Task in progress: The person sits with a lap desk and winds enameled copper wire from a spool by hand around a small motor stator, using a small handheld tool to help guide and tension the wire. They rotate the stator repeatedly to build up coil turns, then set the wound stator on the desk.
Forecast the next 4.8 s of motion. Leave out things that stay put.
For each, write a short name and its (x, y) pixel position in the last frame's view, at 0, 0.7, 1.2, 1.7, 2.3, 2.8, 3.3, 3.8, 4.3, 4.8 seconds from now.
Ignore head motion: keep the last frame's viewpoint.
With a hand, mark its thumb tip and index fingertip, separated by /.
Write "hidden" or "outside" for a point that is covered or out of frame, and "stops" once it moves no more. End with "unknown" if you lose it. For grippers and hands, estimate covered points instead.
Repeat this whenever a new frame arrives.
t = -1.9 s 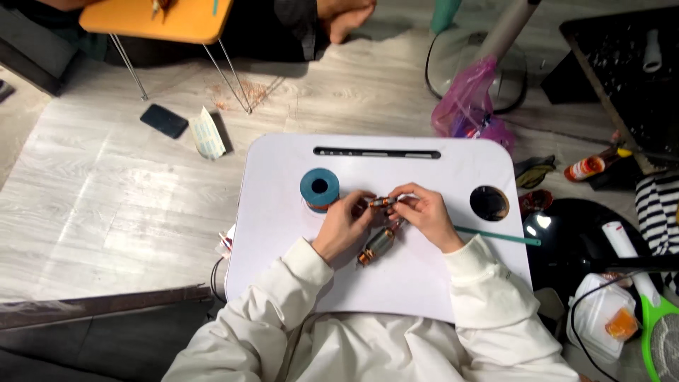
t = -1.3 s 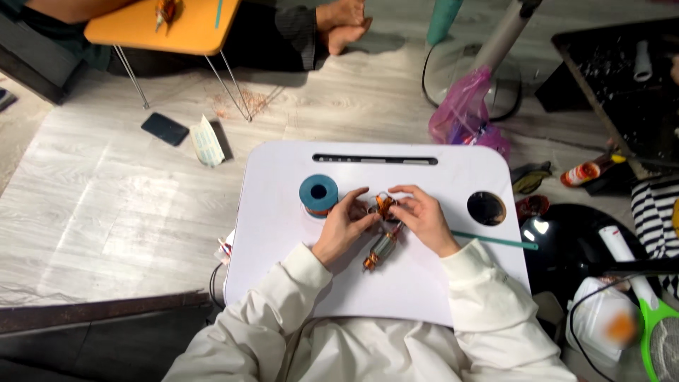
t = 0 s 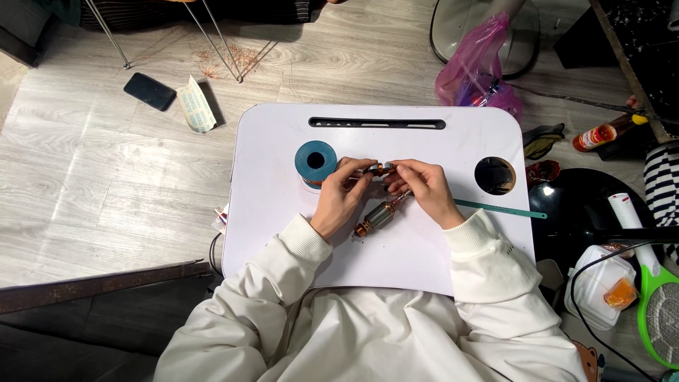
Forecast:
small copper-wound stator with metal rings: (379, 171) (380, 172) (377, 172) (372, 166) (393, 200) (392, 198) (394, 207) (392, 213) (392, 219) (392, 204)
motor armature with steel shaft: (379, 215) (379, 215) (379, 215) (412, 217) (422, 209) (423, 170) (422, 172) (424, 169) (431, 177) (413, 181)
left hand: (368, 176)/(375, 162) (376, 179)/(369, 150) (384, 180)/(376, 164) (377, 172)/(370, 157) (396, 201)/(401, 188) (383, 199)/(396, 186) (385, 208)/(397, 194) (385, 213)/(396, 202) (386, 221)/(399, 211) (383, 208)/(390, 198)
right hand: (400, 166)/(389, 166) (391, 181)/(388, 156) (395, 177)/(400, 154) (402, 219)/(412, 208) (407, 210)/(404, 191) (403, 176)/(395, 157) (404, 188)/(398, 177) (415, 179)/(407, 165) (434, 162)/(419, 158) (413, 185)/(405, 171)

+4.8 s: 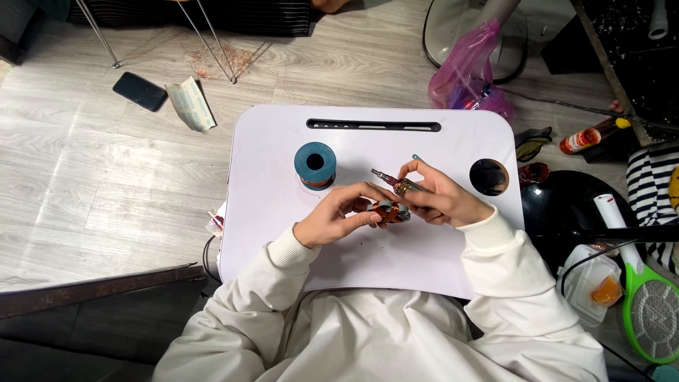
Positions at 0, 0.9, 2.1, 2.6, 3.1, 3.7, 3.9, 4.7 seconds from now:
motor armature with steel shaft: (410, 190) (386, 239) (411, 203) (414, 197) (413, 193) (407, 193) (406, 217) (392, 239)
left hand: (380, 216)/(387, 206) (382, 208)/(381, 190) (388, 204)/(398, 190) (390, 208)/(394, 199) (397, 216)/(390, 200) (401, 221)/(396, 201) (396, 209)/(387, 193) (394, 213)/(384, 194)
right hand: (409, 194)/(401, 179) (382, 255)/(379, 230) (396, 209)/(416, 216) (399, 195)/(418, 212) (402, 197)/(408, 188) (404, 200)/(398, 198) (394, 235)/(409, 228) (392, 249)/(400, 232)

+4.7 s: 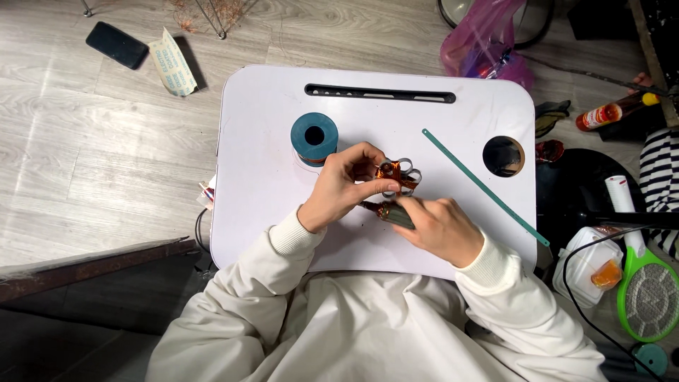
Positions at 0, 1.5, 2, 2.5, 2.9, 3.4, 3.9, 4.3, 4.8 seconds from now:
small copper-wound stator with metal rings: (396, 176) (388, 186) (393, 190) (393, 207) (391, 216) (390, 205) (393, 205) (392, 190) (387, 166)
motor armature with steel shaft: (394, 214) (424, 176) (423, 182) (438, 172) (442, 182) (438, 195) (442, 189) (410, 212) (410, 220)
left hand: (398, 189)/(387, 168) (397, 190)/(393, 172) (399, 195)/(400, 176) (393, 213)/(399, 198) (396, 226)/(399, 214) (391, 213)/(394, 203) (389, 211)/(392, 201) (384, 197)/(378, 183) (377, 178)/(373, 160)
right hand: (392, 225)/(402, 207) (444, 166)/(430, 174) (438, 167)/(415, 181) (443, 166)/(437, 179) (448, 179)/(435, 192) (453, 181)/(428, 190) (450, 185)/(435, 208) (409, 202)/(406, 222) (412, 217)/(388, 204)

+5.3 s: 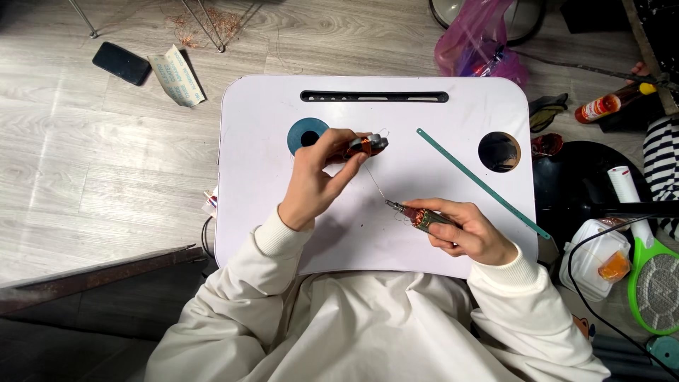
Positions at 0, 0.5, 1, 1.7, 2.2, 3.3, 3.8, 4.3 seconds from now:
small copper-wound stator with metal rings: (364, 145) (375, 176) (376, 191) (379, 197) (379, 201) (349, 195) (323, 128) (313, 100)
motor armature with steel shaft: (428, 221) (450, 194) (447, 185) (437, 193) (424, 204) (433, 205) (419, 229) (417, 262)
left hand: (366, 154)/(361, 138) (378, 177)/(386, 160) (382, 190)/(391, 174) (382, 197)/(397, 181) (381, 208)/(391, 188) (345, 203)/(351, 185) (317, 126)/(313, 98) (308, 96)/(300, 73)
right hand: (434, 223)/(408, 202) (460, 196)/(434, 168) (458, 184)/(433, 157) (446, 189)/(422, 162) (440, 198)/(413, 185) (437, 203)/(421, 189) (415, 233)/(395, 215) (414, 269)/(394, 253)

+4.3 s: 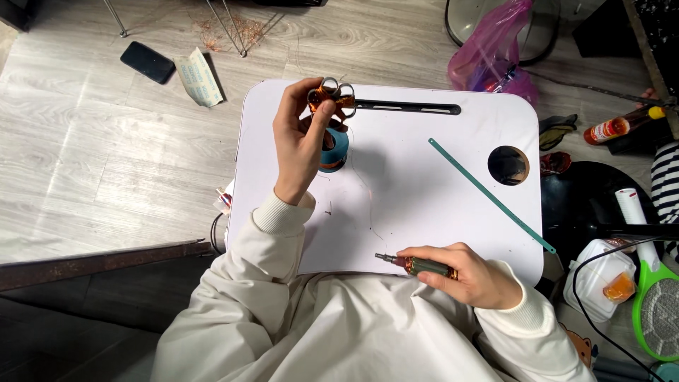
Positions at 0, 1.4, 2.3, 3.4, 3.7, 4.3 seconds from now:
small copper-wound stator with metal rings: (332, 103) (386, 190) (388, 139) (394, 182) (385, 183) (376, 174)
motor armature with steel shaft: (424, 266) (494, 133) (429, 229) (453, 218) (463, 201) (466, 205)
left hand: (328, 99)/(322, 77) (378, 190)/(397, 168) (389, 146)/(387, 114) (398, 183)/(413, 176) (392, 183)/(404, 171) (381, 176)/(393, 163)
right hand: (421, 273)/(401, 256) (499, 133)/(490, 110) (423, 238)/(403, 217) (457, 221)/(429, 209) (472, 204)/(448, 185) (475, 205)/(449, 189)

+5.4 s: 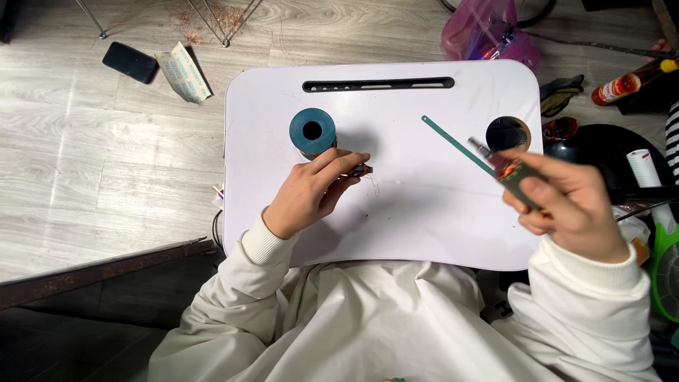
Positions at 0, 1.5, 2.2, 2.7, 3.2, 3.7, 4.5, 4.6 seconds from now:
small copper-wound stator with metal rings: (352, 170) (371, 199) (368, 194) (369, 190) (376, 189) (373, 190) (374, 210) (374, 211)
motor armature with steel shaft: (515, 178) (413, 129) stops
left hand: (355, 178)/(365, 157) (370, 199)/(377, 171) (370, 193)/(373, 165) (368, 193)/(368, 167) (371, 189)/(370, 177) (368, 184)/(369, 179) (379, 202)/(375, 199) (378, 207)/(374, 203)
right hand: (524, 185)/(500, 153) (418, 160)/(419, 170) (426, 182)/(420, 202) (391, 229)/(382, 245) (378, 219)/(372, 236) (378, 219)/(372, 235) (381, 211)/(380, 220) (383, 211)/(379, 217)

